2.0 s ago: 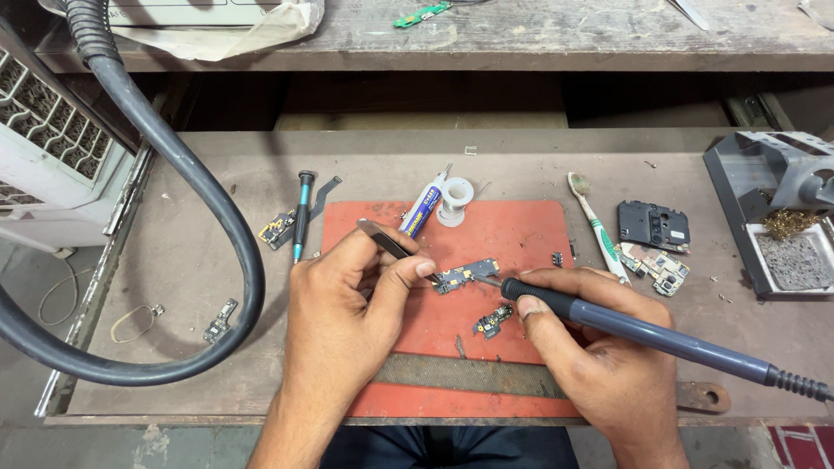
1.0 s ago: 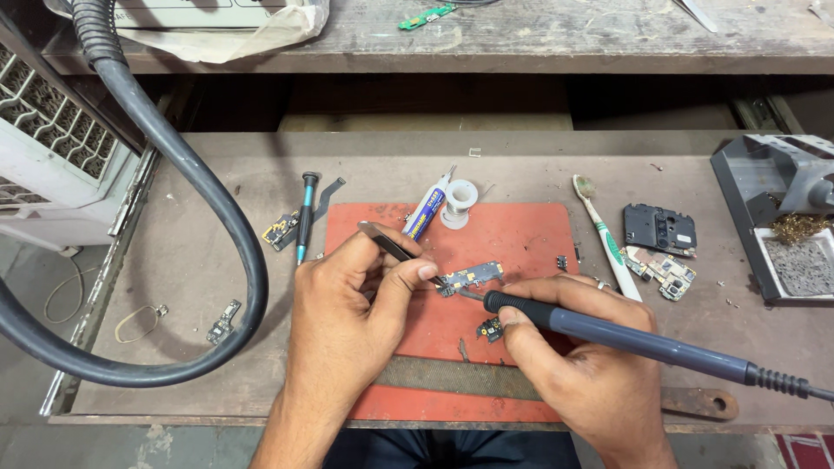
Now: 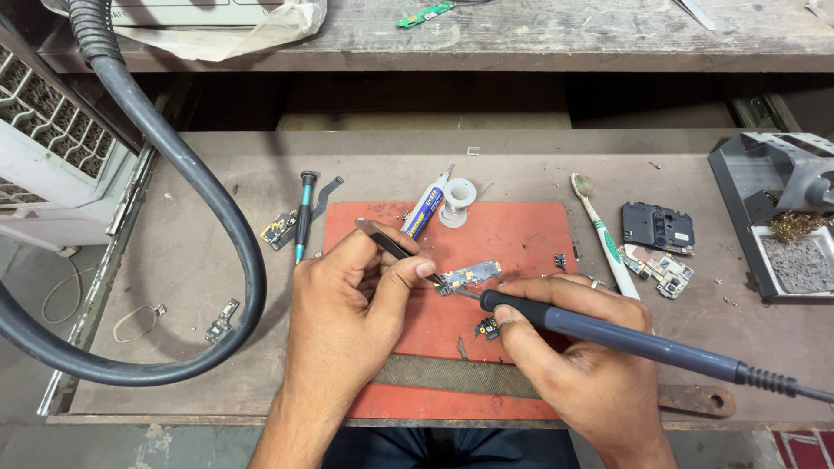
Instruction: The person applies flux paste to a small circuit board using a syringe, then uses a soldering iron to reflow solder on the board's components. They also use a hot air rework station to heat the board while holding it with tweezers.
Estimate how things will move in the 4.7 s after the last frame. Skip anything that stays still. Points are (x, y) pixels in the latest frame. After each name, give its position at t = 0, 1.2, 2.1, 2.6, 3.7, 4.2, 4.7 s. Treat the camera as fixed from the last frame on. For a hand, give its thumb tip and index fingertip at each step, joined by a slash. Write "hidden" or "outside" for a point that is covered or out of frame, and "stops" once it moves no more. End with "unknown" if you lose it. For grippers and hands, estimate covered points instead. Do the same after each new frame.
blue soldering iron: (612, 335) (610, 333) (612, 336) (612, 334) (613, 329) (777, 326) outside
metal tweezers: (394, 249) (392, 249) (393, 249) (392, 249) (402, 252) (491, 239) (578, 227)
left hand: (421, 258)/(416, 260) (420, 258)/(418, 260) (421, 259)/(416, 259) (420, 259)/(418, 258) (426, 261)/(421, 265) (482, 260)/(490, 214) (524, 247)/(538, 239)
right hand: (507, 313)/(504, 290) (506, 310)/(505, 288) (509, 312)/(506, 289) (509, 312)/(506, 289) (510, 309)/(506, 286) (633, 288)/(647, 267) (735, 304)/(751, 285)

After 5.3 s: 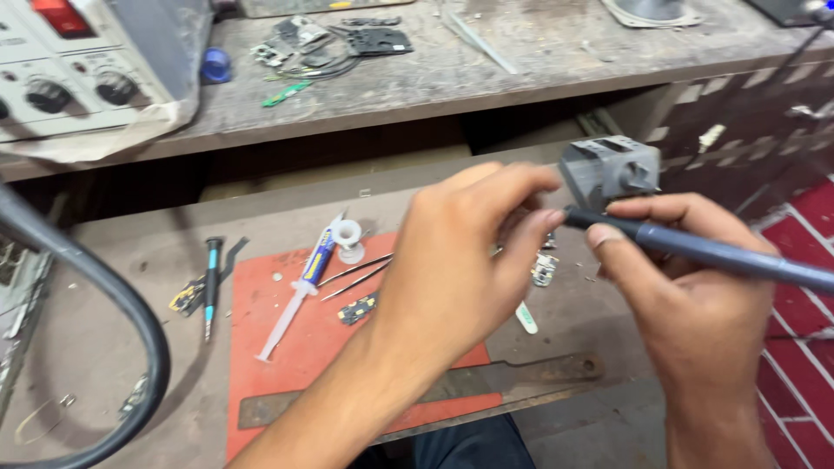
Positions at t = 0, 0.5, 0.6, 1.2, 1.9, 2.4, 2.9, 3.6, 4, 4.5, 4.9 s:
blue soldering iron: (697, 249) outside outside (751, 181) (735, 209) (568, 201) stops
long dark circuit board: (360, 309) (360, 309) (360, 309) (360, 309) (360, 309) (361, 319) (362, 330) (350, 314) (349, 321) (363, 324) (358, 331)
left hand: (553, 215)/(550, 186) (708, 142)/(717, 135) (702, 145)/(709, 140) (652, 164)/(683, 158) (649, 179)/(670, 174) (540, 195)/(554, 179) (347, 322)/(351, 307) (324, 336)/(334, 312) (326, 340)/(331, 313) (329, 354)/(344, 336) (345, 328)/(348, 267)
right hand: (605, 228)/(619, 209) (738, 149)/(741, 151) (718, 150)/(725, 149) (659, 177)/(672, 178) (659, 202)/(684, 173) (606, 273)/(622, 280) (386, 327)/(378, 313) (374, 311)/(371, 306) (385, 302)/(377, 300) (381, 289)/(370, 289) (372, 300)/(347, 282)

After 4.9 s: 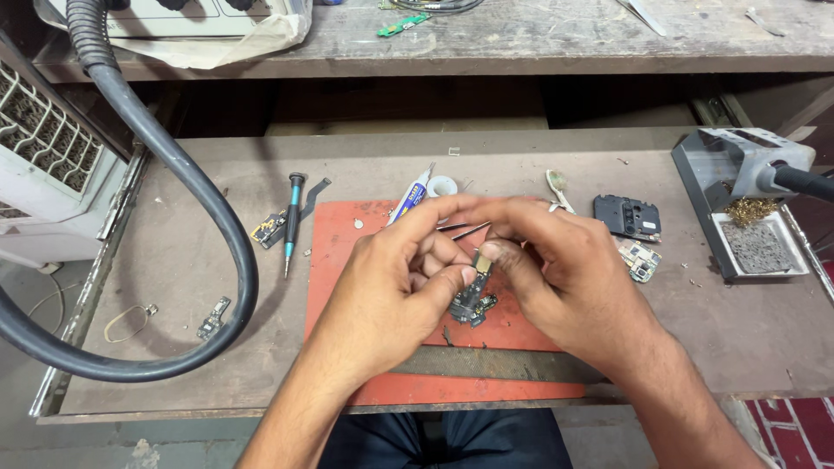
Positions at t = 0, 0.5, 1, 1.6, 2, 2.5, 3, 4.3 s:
long dark circuit board: (473, 281) (460, 281) (447, 272) (434, 261) (428, 260) (426, 261) (426, 262) (443, 292)
small irregular circuit board: (480, 310) (480, 310) (476, 313) (535, 256) (551, 251) stops
rusty flat metal file: (515, 365) (515, 365) (515, 365) (515, 365) (515, 365) (511, 367) (511, 366) (491, 367)
left hand: (461, 275)/(473, 210) (427, 282)/(444, 250) (421, 277)/(428, 247) (408, 268)/(409, 241) (403, 266)/(403, 240) (404, 267)/(405, 243) (406, 266)/(409, 245) (414, 302)/(416, 275)
right hand: (496, 251)/(473, 225) (485, 290)/(474, 264) (498, 308)/(486, 287) (550, 264)/(560, 259) (527, 331)/(504, 324) (510, 350)/(485, 347) (505, 349)/(498, 345) (497, 394)/(498, 358)

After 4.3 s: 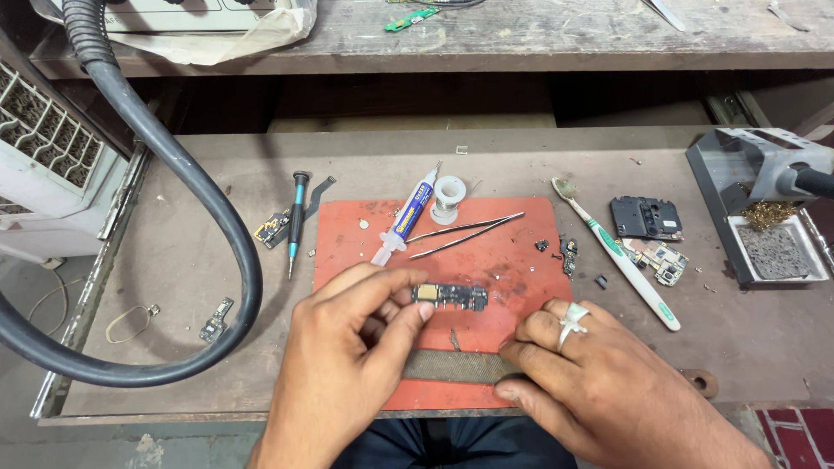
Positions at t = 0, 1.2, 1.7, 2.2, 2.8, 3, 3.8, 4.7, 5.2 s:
long dark circuit board: (451, 296) (460, 386) (460, 397) (461, 400) (476, 408) (473, 403) (482, 410) (467, 392) (457, 395)
rusty flat metal file: (495, 369) (521, 338) (517, 361) (514, 357) (516, 348) (518, 347) (520, 348) (525, 362) (524, 373)
left hand: (420, 305)/(422, 278) (434, 412)/(429, 372) (431, 425)/(425, 382) (432, 423)/(430, 381) (438, 409)/(456, 368) (471, 423)/(463, 384) (446, 431)/(459, 385) (459, 421)/(438, 385) (456, 418)/(441, 375)
right hand: (505, 400)/(506, 362) (542, 367)/(542, 330) (538, 392)/(540, 351) (535, 387)/(537, 344) (536, 376)/(537, 340) (536, 376)/(538, 340) (538, 376)/(540, 340) (546, 390)/(556, 348) (542, 400)/(549, 358)

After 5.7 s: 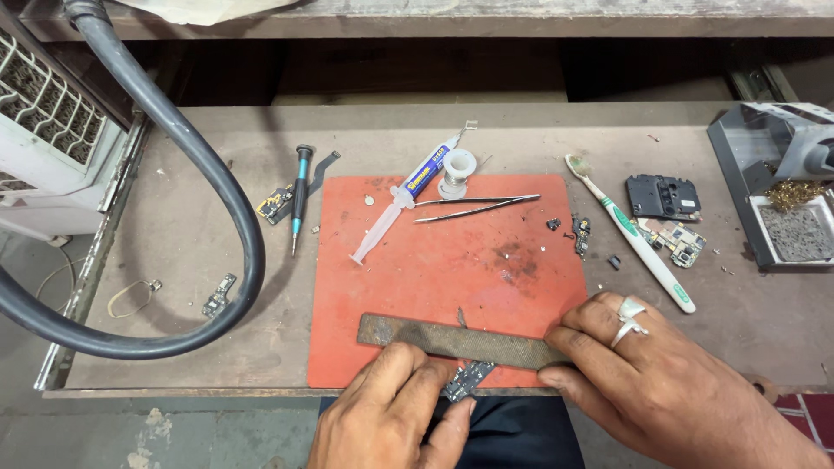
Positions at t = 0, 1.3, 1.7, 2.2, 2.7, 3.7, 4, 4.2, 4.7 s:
rusty flat metal file: (532, 353) (520, 353) (519, 352) (522, 357) (520, 357) (520, 357) (520, 357) (520, 357) (501, 359)
flux paste syringe: (409, 189) (409, 189) (409, 189) (409, 189) (411, 191) (463, 243) (530, 242) (578, 257) (579, 327)
left hand: (462, 414)/(453, 361) (461, 428)/(447, 383) (463, 432)/(448, 394) (462, 393)/(452, 357) (385, 233)/(368, 215) (408, 296)/(425, 241) (505, 269)/(479, 108) (483, 289)/(483, 194) (432, 373)/(443, 341)
right hand: (553, 388)/(561, 347) (546, 385)/(544, 339) (544, 386)/(543, 348) (542, 376)/(536, 339) (536, 343)/(529, 303) (504, 234)/(491, 210) (526, 270)/(565, 192) (565, 296)/(745, 126) (576, 350)/(678, 233)

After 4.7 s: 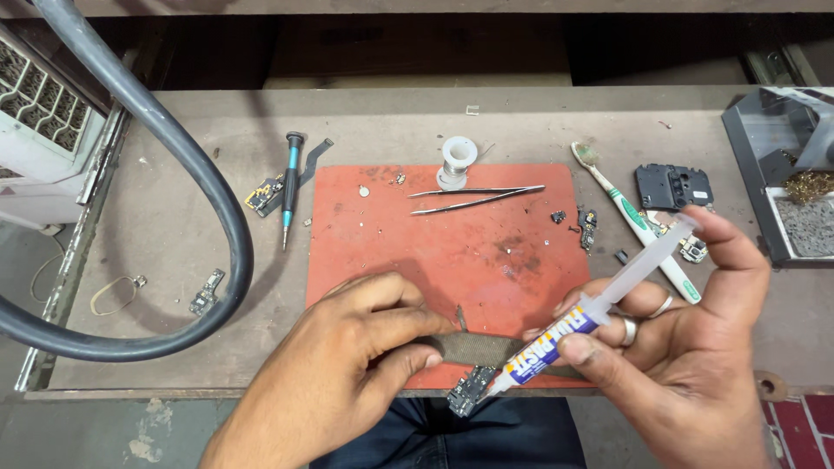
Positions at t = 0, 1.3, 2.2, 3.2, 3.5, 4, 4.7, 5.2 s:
flux paste syringe: (581, 318) (566, 314) (564, 320) (568, 320) (573, 320) (577, 321) (567, 324) (570, 322)
right hand: (578, 341)/(687, 220) (567, 333)/(659, 226) (562, 339)/(658, 229) (566, 336)/(666, 227) (569, 337)/(672, 230) (573, 340)/(677, 230) (567, 342)/(670, 228) (568, 340)/(672, 223)

